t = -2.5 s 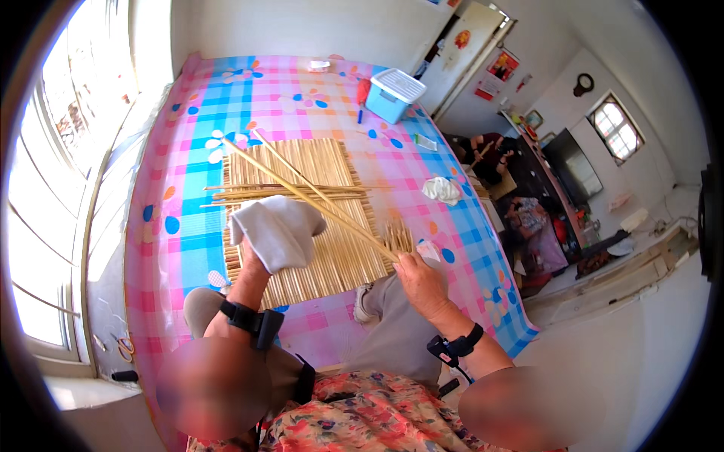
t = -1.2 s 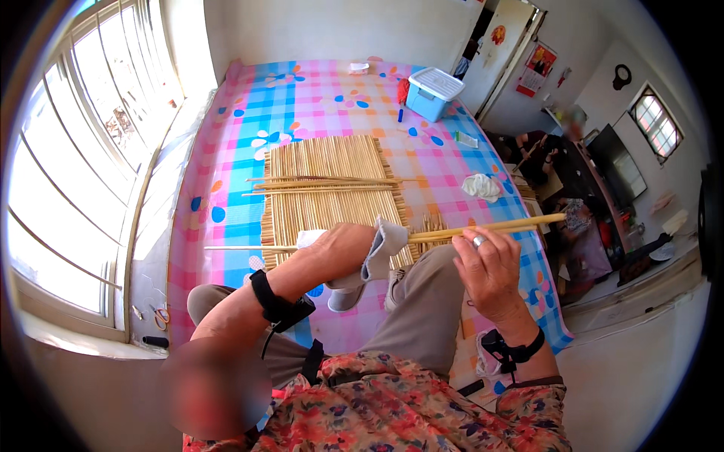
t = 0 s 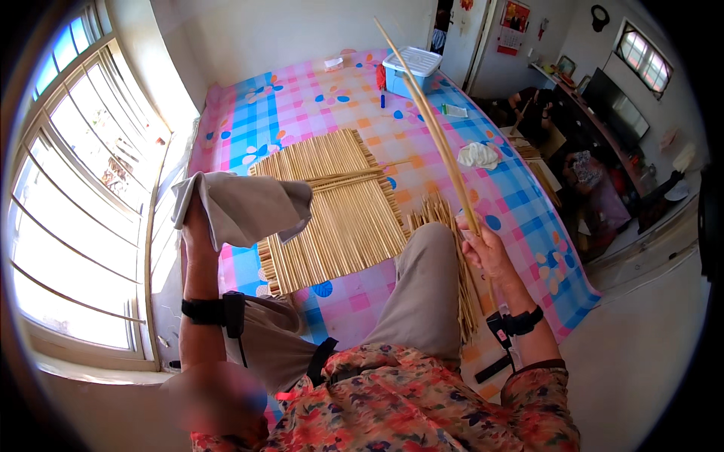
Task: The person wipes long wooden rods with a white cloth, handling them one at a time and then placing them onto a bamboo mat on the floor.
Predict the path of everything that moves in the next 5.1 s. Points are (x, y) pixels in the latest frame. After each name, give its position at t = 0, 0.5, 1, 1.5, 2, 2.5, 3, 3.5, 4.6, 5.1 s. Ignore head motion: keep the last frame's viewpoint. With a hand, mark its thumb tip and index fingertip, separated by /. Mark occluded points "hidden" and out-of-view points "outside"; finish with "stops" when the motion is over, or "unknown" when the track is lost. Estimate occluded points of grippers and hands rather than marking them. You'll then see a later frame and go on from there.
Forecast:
white cloth: (243, 207) (326, 243) (317, 247) (326, 249) (287, 235) (332, 246) (328, 252) (232, 240) (207, 275) (204, 276)
pair of long wooden rods: (439, 141) (321, 212) (284, 229) (303, 230) (305, 256) (288, 219) (284, 217) (341, 280) hidden hidden
left hand: (200, 194)/(209, 183) (312, 226)/(328, 222) (302, 233)/(307, 230) (303, 234)/(317, 230) (274, 226)/(277, 218) (328, 230)/(334, 228) (321, 235)/(332, 231) (221, 233)/(225, 227) (202, 289)/(201, 289) (204, 278)/(203, 278)
right hand: (469, 234)/(461, 229) (353, 255)/(350, 261) (365, 286)/(363, 288) (375, 294)/(365, 304) (412, 321)/(407, 330) (393, 297)/(392, 290) (367, 288)/(365, 278) (457, 306)/(456, 294) (453, 326)/(454, 325) (460, 327)/(459, 328)

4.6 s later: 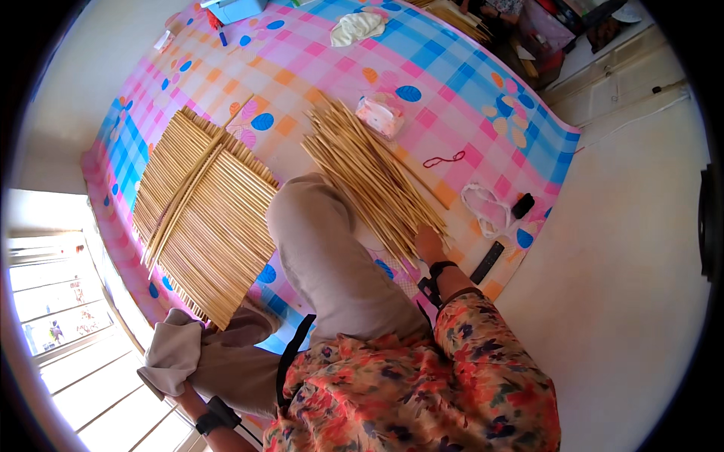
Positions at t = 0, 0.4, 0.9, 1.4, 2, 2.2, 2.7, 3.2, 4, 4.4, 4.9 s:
white cloth: (172, 350) (171, 353) (172, 359) (173, 359) (175, 361) (176, 358) (176, 329) (213, 261) (201, 261) (209, 256) (210, 262)
pair of long wooden rods: (184, 201) (184, 201) (184, 201) (184, 201) (184, 201) (184, 201) (184, 201) (190, 207) (211, 201) (218, 221) (212, 248)
long wooden rod: (407, 168) (407, 168) (407, 168) (400, 163) (377, 144) hidden hidden hidden hidden hidden hidden
left hand: (178, 366)/(178, 364) (172, 356)/(173, 354) (170, 350)/(171, 348) (169, 354)/(170, 352) (172, 359)/(173, 357) (172, 357)/(173, 355) (159, 328)/(158, 319) (208, 251)/(213, 243) (188, 245)/(194, 239) (195, 241)/(202, 233) (194, 240)/(196, 229)
right hand: (420, 233)/(421, 231) (430, 229)/(429, 230) (424, 205)/(424, 206) (417, 196)/(420, 196) (399, 167)/(401, 166) (396, 171)/(397, 170) (398, 136)/(396, 132) (216, 163)/(212, 158) (217, 176)/(218, 175) (235, 198)/(237, 194) (240, 212)/(235, 206)

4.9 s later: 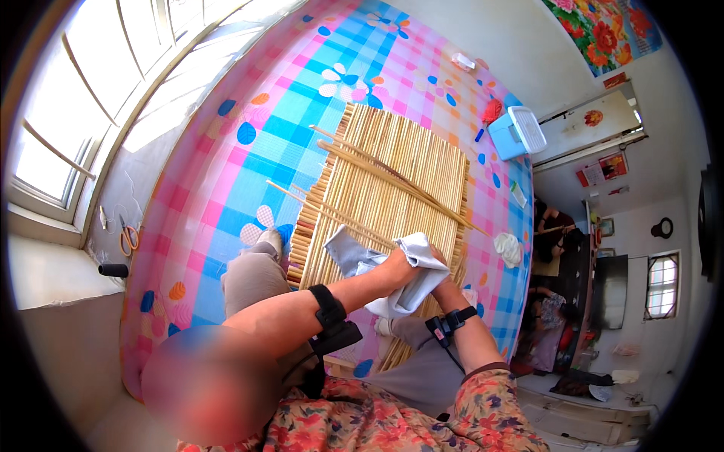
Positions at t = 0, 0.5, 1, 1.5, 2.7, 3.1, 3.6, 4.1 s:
white cloth: (407, 277) (393, 276) (387, 279) (389, 279) (395, 274) (392, 274) (398, 277) (413, 281)
pair of long wooden rods: (356, 226) (349, 223) (348, 225) (346, 220) (342, 213) (351, 215) (360, 224) (376, 220)
left hand: (436, 264)/(441, 261) (427, 268)/(426, 265) (432, 294)/(427, 295) (438, 299)/(435, 297) (440, 293)/(441, 290) (437, 302)/(437, 295) (426, 293)/(429, 288) (430, 283)/(433, 279)
right hand: (413, 259)/(415, 251) (382, 178)/(380, 172) (346, 176)/(348, 172) (359, 163)/(359, 165) (278, 151)/(263, 138) (430, 227)/(426, 217) (428, 256)/(431, 246) (434, 268)/(434, 261)

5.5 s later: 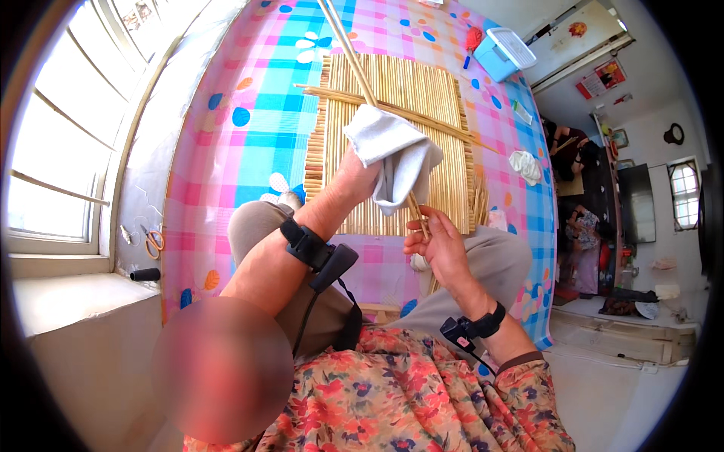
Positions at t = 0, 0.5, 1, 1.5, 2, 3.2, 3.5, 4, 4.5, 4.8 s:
white cloth: (394, 153) (435, 187) (430, 172) (376, 142) (425, 173) (423, 161) (414, 148) (423, 164) (395, 133) (388, 134)
pair of long wooden rods: (369, 99) (430, 98) (405, 99) (406, 198) (397, 98) (398, 102) (423, 184) (406, 106) (420, 188) (421, 183)
left hand: (394, 132)/(399, 125) (447, 186)/(445, 169) (433, 164)/(431, 150) (362, 109)/(370, 107) (427, 153)/(433, 153) (419, 138)/(427, 139) (413, 125)/(420, 126) (425, 144)/(432, 145) (390, 106)/(395, 107) (379, 105)/(384, 106)
right hand: (435, 216)/(417, 214) (436, 233)/(425, 234) (434, 211)/(427, 215) (461, 307)/(451, 305) (435, 199)/(425, 205) (437, 227)/(430, 235) (454, 305)/(446, 310) (435, 218)/(424, 226) (465, 301)/(458, 303) (478, 296)/(483, 277)

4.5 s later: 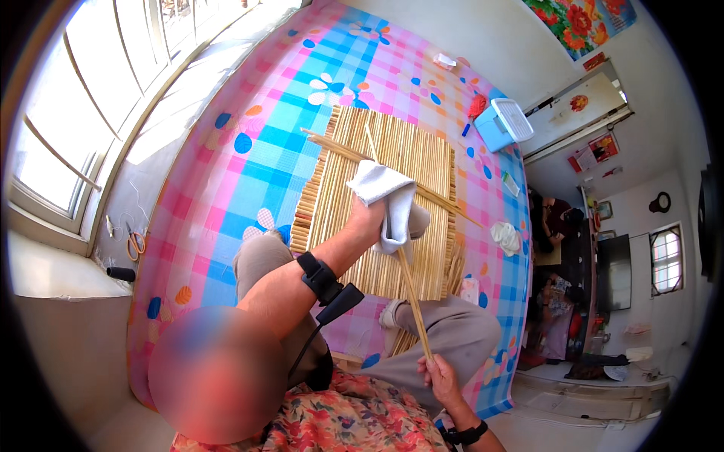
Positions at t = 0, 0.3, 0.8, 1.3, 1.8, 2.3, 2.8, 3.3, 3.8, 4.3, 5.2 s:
white cloth: (388, 200) (381, 200) (410, 230) (401, 228) (366, 202) (333, 167) (358, 183) (398, 234) (382, 212) (328, 179) (259, 213)
pair of long wooden rods: (402, 254) (403, 250) (399, 175) (391, 172) (391, 298) (489, 264) (429, 193) (400, 154) (387, 238) (547, 333) hidden
left hand: (388, 173)/(393, 174) (379, 171)/(383, 172) (417, 211)/(423, 210) (403, 202)/(409, 202) (354, 164)/(360, 161) (304, 129)/(326, 125) (349, 153)/(368, 155) (406, 223)/(410, 217) (372, 175)/(378, 172) (304, 139)/(317, 139) (222, 176)/(241, 170)
right hand: (428, 362)/(421, 363) (441, 359)/(449, 343) (422, 301)/(411, 300) (406, 284)/(397, 292) (420, 397)/(418, 399) (461, 377)/(453, 375) (431, 290)/(420, 286) (408, 232)/(391, 233) (412, 332)/(403, 336) (488, 402)/(485, 401) (426, 368)/(426, 367)

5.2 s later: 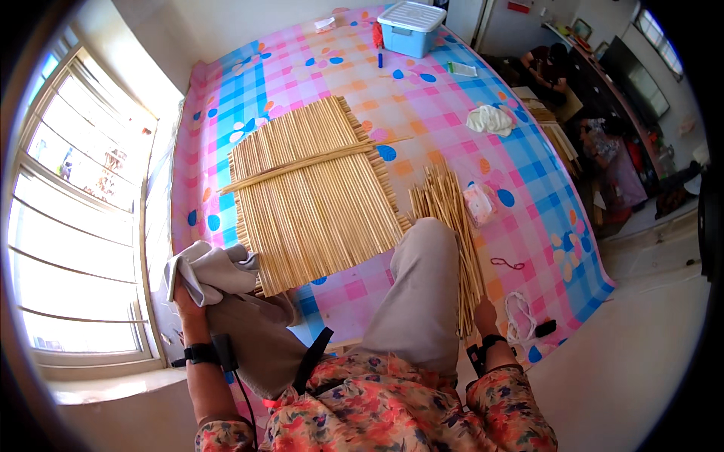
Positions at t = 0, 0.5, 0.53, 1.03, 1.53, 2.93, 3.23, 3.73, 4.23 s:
white cloth: (213, 271) (231, 265) (236, 260) (315, 253) (317, 248) (328, 247) (330, 248) (328, 245) (336, 264)
long wooden rod: hidden (292, 171) (292, 171) (276, 168) (286, 179) (287, 221) (290, 222) (280, 224) (280, 224)
long wooden rod: hidden (291, 168) (291, 168) (274, 166) (286, 175) (287, 201) stops
long wooden rod: hidden (293, 164) (293, 164) (272, 162) (280, 168) (272, 184) stops
left hand: (172, 268)/(183, 255) (208, 242)/(220, 238) (218, 235)/(230, 234) (323, 241)/(328, 234) (326, 238)/(332, 229) (335, 236)/(340, 230) (337, 237)/(341, 232) (339, 243)/(344, 238) (344, 257)/(350, 250)
right hand: (479, 303)/(480, 301) (501, 282)/(503, 277) (505, 274)/(507, 268) (366, 143)/(363, 136) (358, 160)/(352, 154) (363, 204)/(358, 197) (360, 216)/(358, 211) (309, 163)/(304, 160) (305, 162)/(302, 160)

